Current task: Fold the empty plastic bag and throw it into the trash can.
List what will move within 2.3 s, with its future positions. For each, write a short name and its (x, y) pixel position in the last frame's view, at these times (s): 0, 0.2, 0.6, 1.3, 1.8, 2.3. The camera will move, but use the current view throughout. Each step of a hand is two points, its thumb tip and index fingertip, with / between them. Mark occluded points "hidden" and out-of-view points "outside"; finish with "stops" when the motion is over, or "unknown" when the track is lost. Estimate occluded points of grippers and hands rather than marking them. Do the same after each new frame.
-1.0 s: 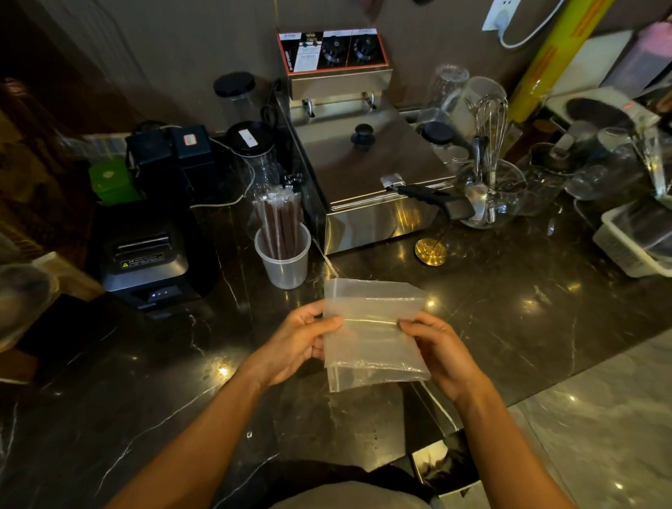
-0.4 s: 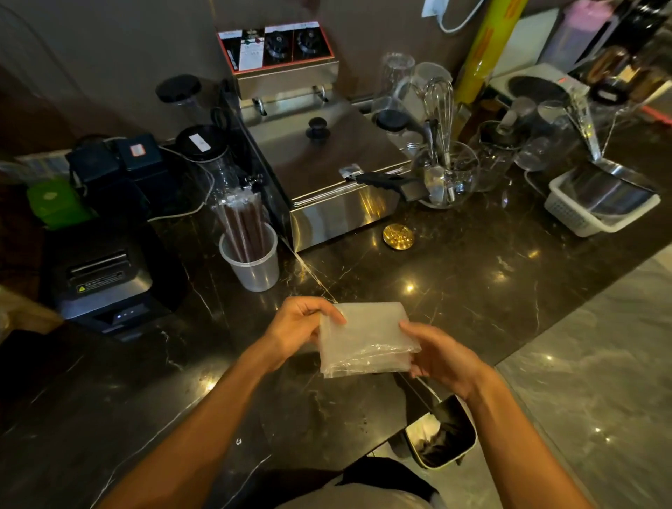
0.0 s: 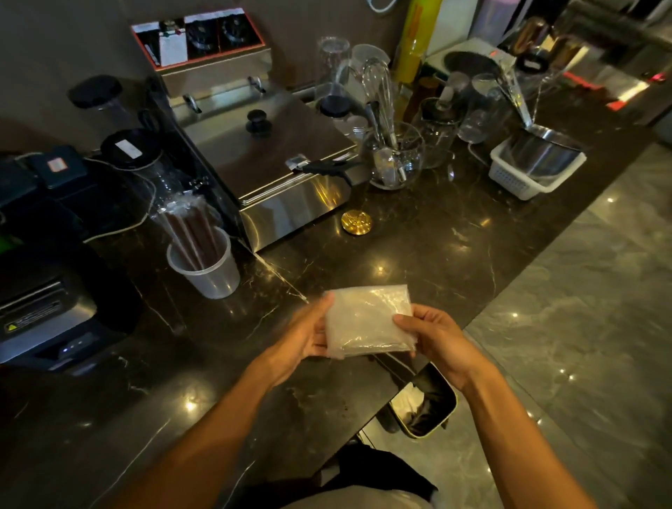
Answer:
clear plastic bag: (369, 320) (390, 327) (427, 350) (514, 376) (462, 393) (443, 391)
left hand: (341, 303)/(347, 302) (370, 324)/(369, 314) (405, 344)/(407, 328) (500, 378)/(495, 378) (450, 398)/(443, 398) (439, 392)/(424, 382)
right hand: (397, 321)/(386, 320) (420, 331)/(411, 330) (455, 373)/(453, 377) (540, 397)/(534, 394) (484, 410)/(485, 408) (462, 401)/(465, 404)

